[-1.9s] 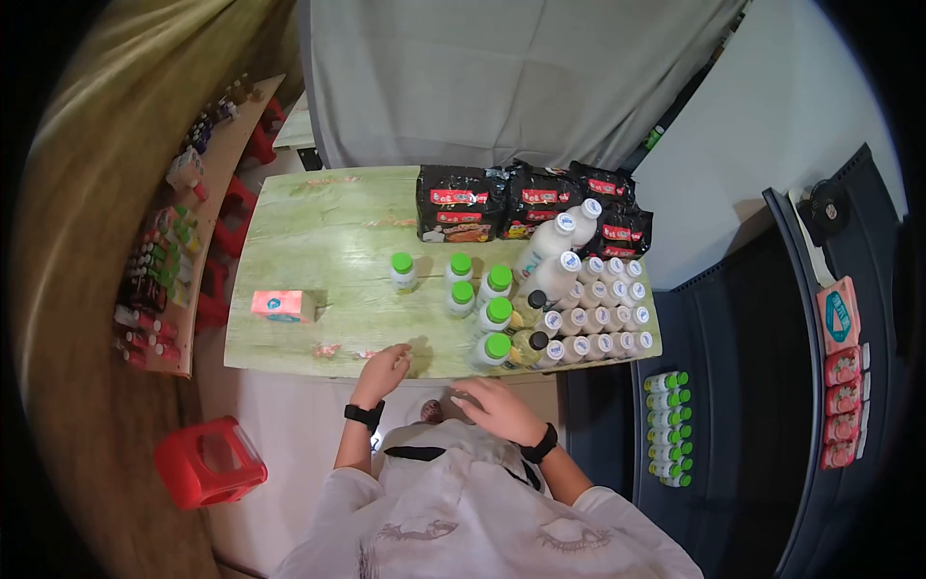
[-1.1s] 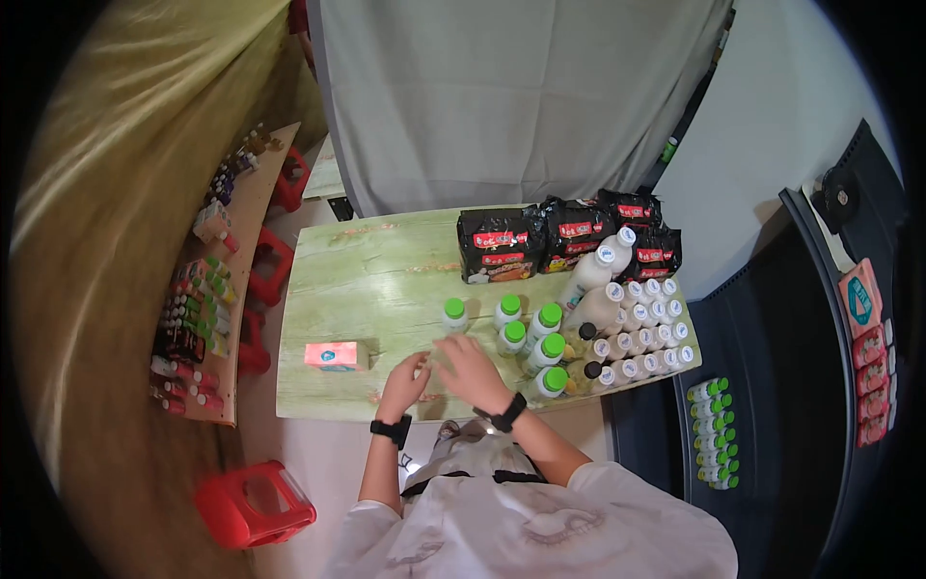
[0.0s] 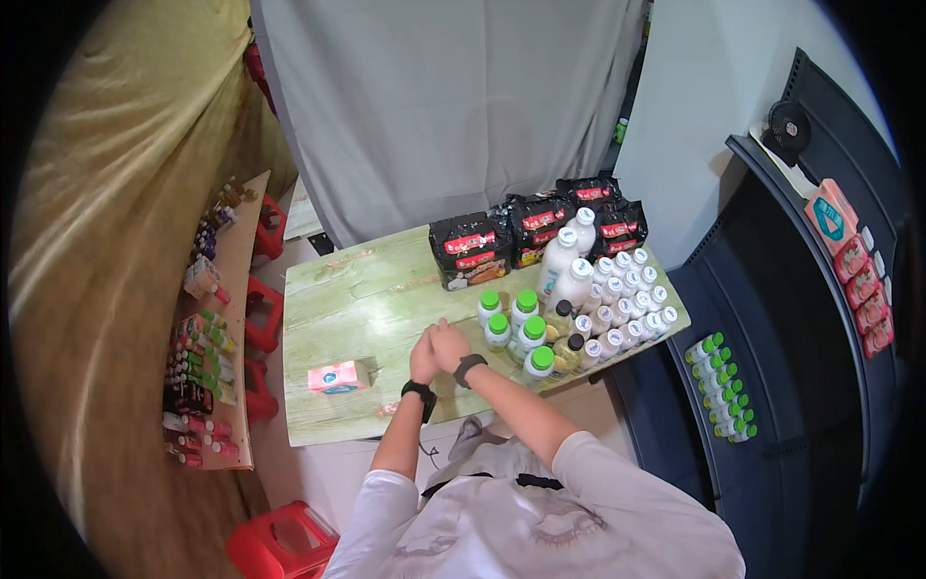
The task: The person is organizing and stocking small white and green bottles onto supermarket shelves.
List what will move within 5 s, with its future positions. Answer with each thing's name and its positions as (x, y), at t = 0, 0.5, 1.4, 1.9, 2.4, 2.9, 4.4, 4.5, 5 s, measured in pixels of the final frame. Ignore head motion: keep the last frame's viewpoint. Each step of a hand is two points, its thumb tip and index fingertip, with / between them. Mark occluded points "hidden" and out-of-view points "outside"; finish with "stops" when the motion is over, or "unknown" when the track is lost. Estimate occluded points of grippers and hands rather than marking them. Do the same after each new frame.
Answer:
small white bottle with green cap: hidden (452, 385) (751, 446) (759, 448) (759, 452) (746, 449) (736, 439) stops
left hand: (449, 344)/(439, 328) (465, 398)/(451, 366) (743, 463)/(748, 434) (759, 464)/(761, 442) (758, 467)/(763, 446) (746, 462)/(751, 438) (693, 463)/(691, 452) (683, 465)/(680, 454) (657, 444)/(654, 435)
right hand: (435, 344)/(437, 334) (463, 394)/(462, 373) (763, 452)/(768, 432) (767, 446)/(769, 436) (764, 452)/(767, 442) (749, 449)/(755, 440) (751, 443)/(761, 432) (753, 447)/(762, 435) (730, 425)/(729, 417)

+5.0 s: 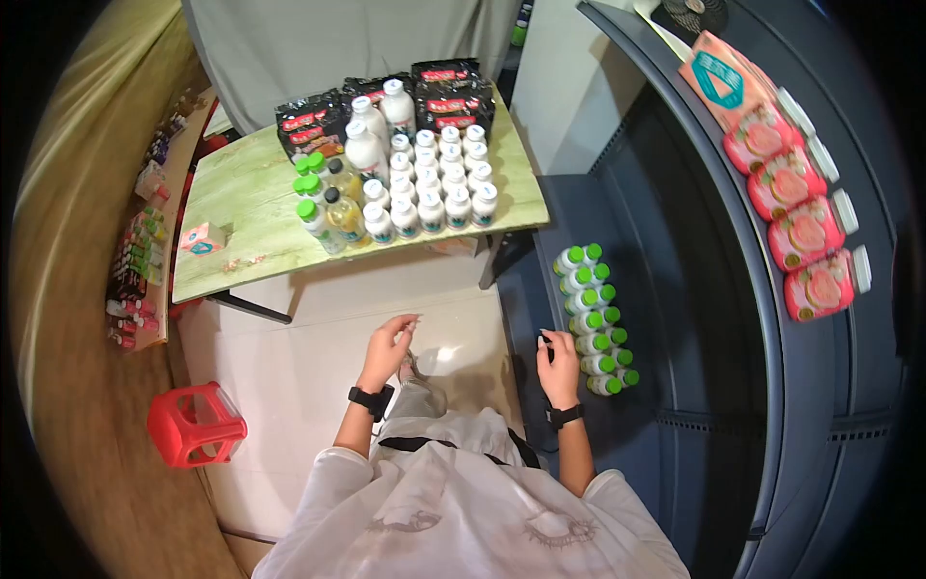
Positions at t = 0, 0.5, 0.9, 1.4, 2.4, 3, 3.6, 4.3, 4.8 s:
small white bottle with green cap: (305, 190) (305, 190) (305, 190) (302, 190) (278, 205) (269, 237) (426, 301) (610, 406) (635, 414)
left hand: (412, 327)/(416, 317) (277, 235)/(280, 226) (277, 213)/(277, 202) (303, 205)/(297, 182) (296, 219)/(284, 210) (287, 259)/(270, 238) (426, 324)/(424, 292) (598, 418)/(610, 394) (624, 429)/(639, 404)
right hand: (542, 345)/(545, 333) (391, 261)/(391, 250) (328, 227)/(327, 218) (312, 174)/(311, 167) (277, 210)/(274, 202) (268, 235)/(268, 212) (422, 304)/(435, 276) (606, 408)/(621, 392) (632, 414)/(643, 405)

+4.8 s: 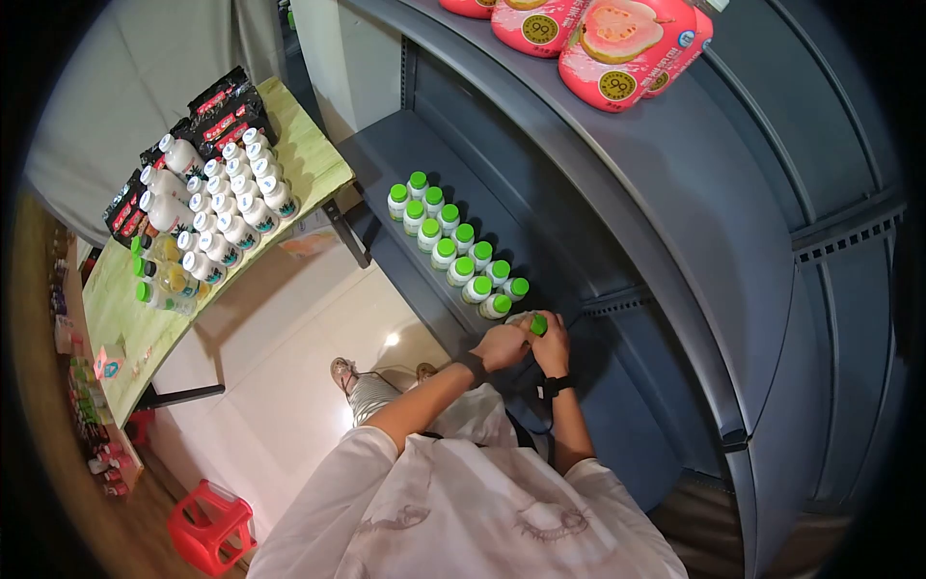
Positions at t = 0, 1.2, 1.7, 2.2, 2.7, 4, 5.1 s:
small white bottle with green cap: (531, 326) (527, 306) stops
left hand: (526, 347)/(531, 314) (504, 353)/(513, 329) (492, 360)/(498, 342) (423, 357)/(421, 341) (412, 364)/(411, 350) (412, 370)/(414, 357) (392, 378)/(392, 366)
right hand: (527, 327)/(537, 312) (528, 309)/(538, 295) (526, 309)/(536, 296) (519, 294)/(531, 273) (512, 293)/(520, 279) (525, 312)/(537, 303) (530, 325)/(552, 306)

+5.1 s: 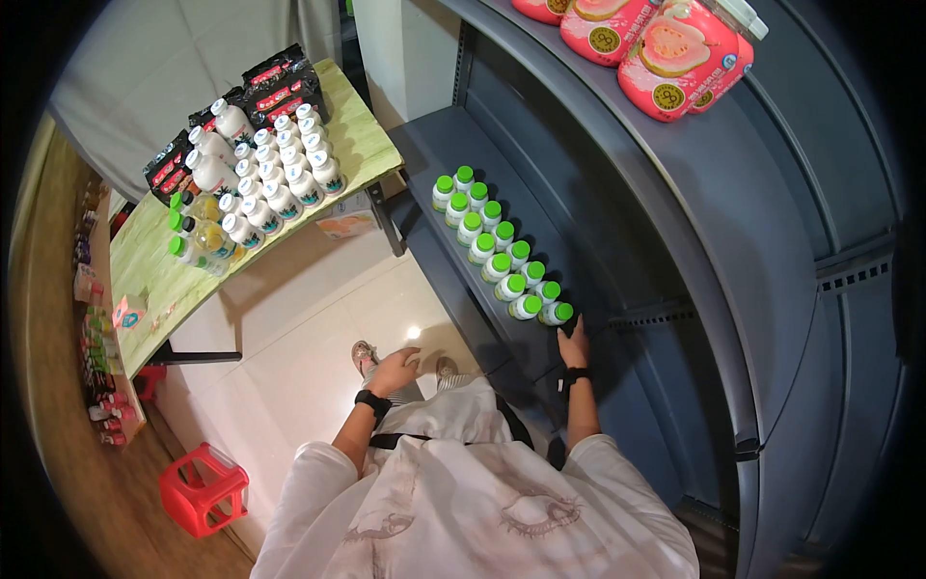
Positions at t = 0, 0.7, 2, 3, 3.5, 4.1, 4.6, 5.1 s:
small white bottle with green cap: hidden (178, 213) (178, 213) (176, 216) (126, 243) (252, 307) (413, 344) (510, 339)
left hand: (416, 362)/(418, 350) (353, 353)/(356, 336) (152, 266)/(153, 258) (185, 221)/(178, 207) (134, 252)/(122, 230) (271, 335)/(279, 285) (400, 361)/(434, 327) (491, 352)/(517, 330)
right hand: (558, 328)/(581, 312) (423, 287)/(419, 271) (134, 276)/(131, 270) (132, 247)/(130, 238) (128, 246)/(130, 222) (233, 316)/(250, 284) (400, 353)/(437, 332) (505, 341)/(527, 335)

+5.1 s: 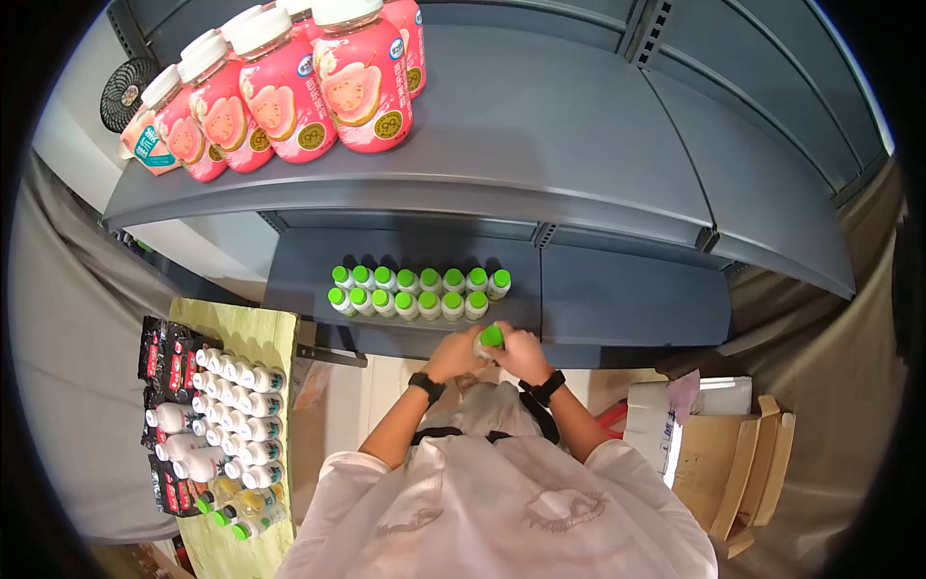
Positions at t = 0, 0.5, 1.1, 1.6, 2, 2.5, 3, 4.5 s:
small white bottle with green cap: (488, 342) (511, 314) (501, 308) stops
left hand: (487, 363)/(485, 330) (513, 338)/(510, 310) (493, 340)/(492, 312) (489, 331)/(489, 307) (484, 331)/(487, 313) (354, 549)/(325, 563) outside (251, 559)/(233, 554)
right hand: (486, 347)/(495, 327) (508, 318)/(513, 303) (499, 312)/(509, 300) (494, 308)/(502, 293) (517, 316)/(523, 293) (496, 370)/(494, 353) (450, 413)/(444, 399) (310, 526)/(301, 514)

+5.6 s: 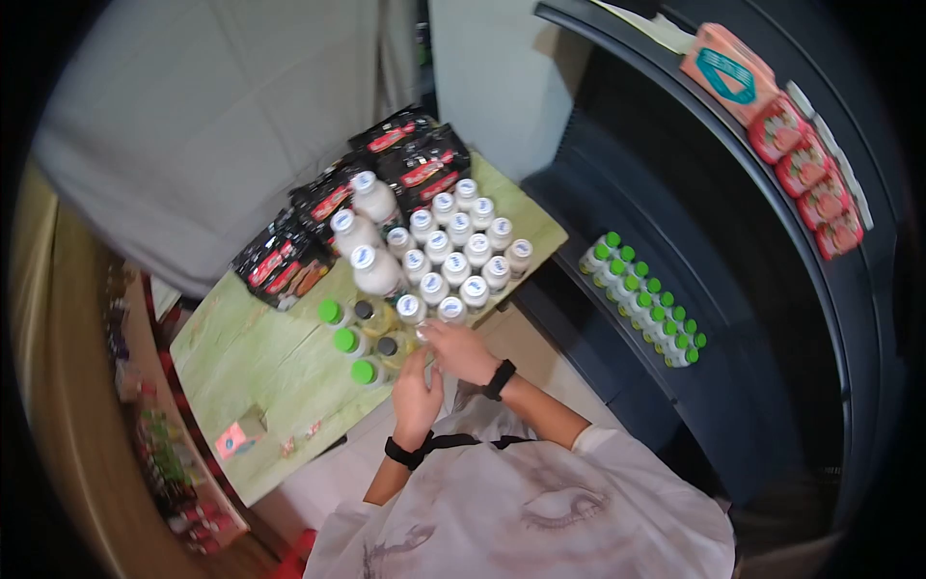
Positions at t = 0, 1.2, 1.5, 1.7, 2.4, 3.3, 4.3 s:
left hand: (433, 368)/(426, 346) (450, 358)/(443, 330) (445, 357)/(437, 330) (444, 363)/(433, 337) (463, 392)/(464, 363) (448, 397)/(446, 373) (444, 371)/(431, 347)
right hand: (434, 349)/(424, 332) (434, 339)/(427, 328) (441, 329)/(438, 318) (440, 333)/(440, 322) (452, 360)/(449, 348) (457, 357)/(449, 340) (431, 341)/(421, 326)

